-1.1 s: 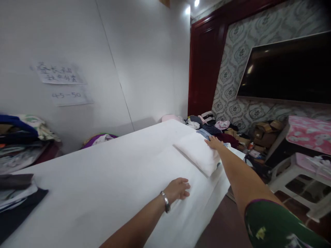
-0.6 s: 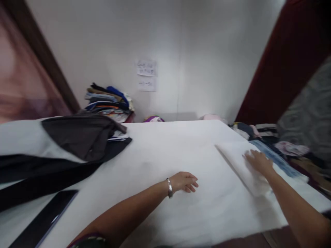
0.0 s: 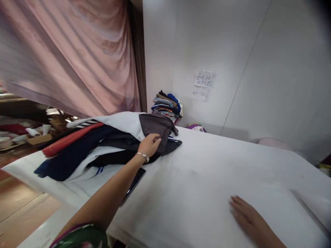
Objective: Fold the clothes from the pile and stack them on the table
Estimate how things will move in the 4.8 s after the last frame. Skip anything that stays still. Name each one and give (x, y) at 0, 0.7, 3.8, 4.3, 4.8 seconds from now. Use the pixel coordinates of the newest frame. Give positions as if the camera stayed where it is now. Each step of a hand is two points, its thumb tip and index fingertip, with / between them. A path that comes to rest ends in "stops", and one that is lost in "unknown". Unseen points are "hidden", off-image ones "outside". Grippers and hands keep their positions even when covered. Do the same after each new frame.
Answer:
white zip hoodie with dark gray sleeves and hood: (132, 125) (132, 119) (195, 192) (199, 198) (203, 184)
left hand: (162, 142)/(163, 139) (142, 118)/(140, 122) (201, 173)/(193, 167) (205, 167)/(195, 164) (203, 113)/(201, 116)
right hand: (234, 211)/(228, 201) (222, 206)/(218, 191) (236, 182)/(233, 168) outside/(321, 237) (321, 221)/(324, 203)

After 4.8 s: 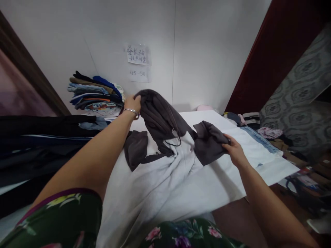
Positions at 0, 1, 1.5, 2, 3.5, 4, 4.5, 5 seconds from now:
white zip hoodie with dark gray sleeves and hood: (163, 162) (162, 178) (154, 169) (144, 158) (150, 158) (151, 163) (168, 166) (174, 174)
left hand: (141, 97)/(141, 101) (151, 161)/(151, 159) (111, 133)/(101, 133) (122, 123)/(113, 118) (118, 186)/(107, 183) (121, 190)/(117, 192) (122, 199)/(123, 192) (118, 179)/(114, 184)

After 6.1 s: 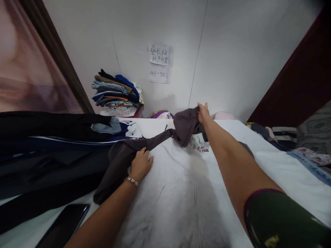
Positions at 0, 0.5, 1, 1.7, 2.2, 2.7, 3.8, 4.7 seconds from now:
white zip hoodie with dark gray sleeves and hood: (184, 183) (186, 187) (187, 184) (191, 194) (192, 196) (187, 191) (185, 191) (197, 201)
left hand: (152, 157)/(150, 154) (151, 157)/(149, 154) (151, 157)/(149, 154) (152, 156)/(150, 153) (144, 160)/(139, 159) (142, 163)/(134, 161) (127, 204)/(122, 191) (161, 214)/(159, 202)
right hand: (196, 105)/(200, 102) (179, 144)/(183, 134) (182, 101)/(184, 98) (232, 166)/(227, 161) (241, 164)/(242, 164) unknown

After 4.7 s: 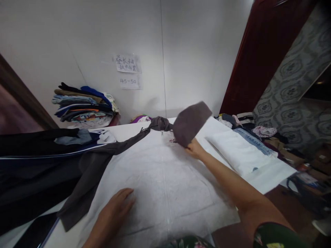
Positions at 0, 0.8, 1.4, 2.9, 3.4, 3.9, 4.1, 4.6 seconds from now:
left hand: (133, 199)/(133, 192) (140, 173)/(138, 169) (141, 176)/(140, 170) (136, 173)/(135, 167) (137, 173)/(137, 169) (135, 177)/(136, 174) (133, 168)/(132, 165) (124, 145)/(121, 141)
right hand: (184, 149)/(184, 150) (179, 171)/(174, 164) (180, 144)/(179, 141) (175, 148)/(169, 146) (196, 137)/(195, 134) (192, 147)/(194, 143) stops

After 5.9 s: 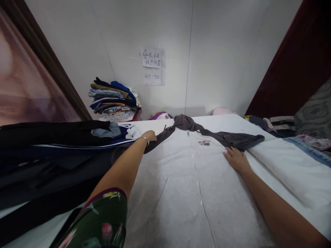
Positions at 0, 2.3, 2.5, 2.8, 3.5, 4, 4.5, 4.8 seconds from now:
left hand: (160, 134)/(157, 132) (144, 131)/(140, 135) (136, 132)/(130, 136) (131, 153)/(126, 150) (124, 126)/(124, 130) (130, 132)/(133, 130) (137, 137)/(134, 135) (149, 134)/(147, 132)

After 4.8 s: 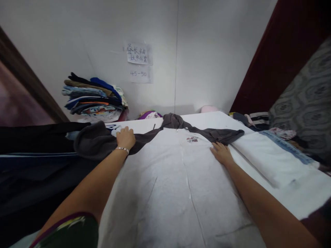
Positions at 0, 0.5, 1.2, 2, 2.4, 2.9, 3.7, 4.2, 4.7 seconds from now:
white zip hoodie with dark gray sleeves and hood: (181, 176) (180, 174) (181, 173) (179, 172) (180, 172) (181, 173) (185, 183) stops
left hand: (136, 135)/(135, 133) (151, 144)/(145, 140) (159, 152)/(154, 145) (158, 152)/(154, 146) (159, 153)/(155, 146) (159, 152)/(155, 146) (159, 150)/(154, 144) (143, 179)/(139, 169) (126, 193)/(119, 185)
right hand: (211, 148)/(212, 144) (211, 147)/(212, 143) (208, 129)/(205, 129) (204, 127)/(203, 127) (194, 126)/(193, 126) (194, 126)/(193, 123) (202, 161)/(199, 154) (202, 161)/(199, 154) (209, 170)/(205, 162)

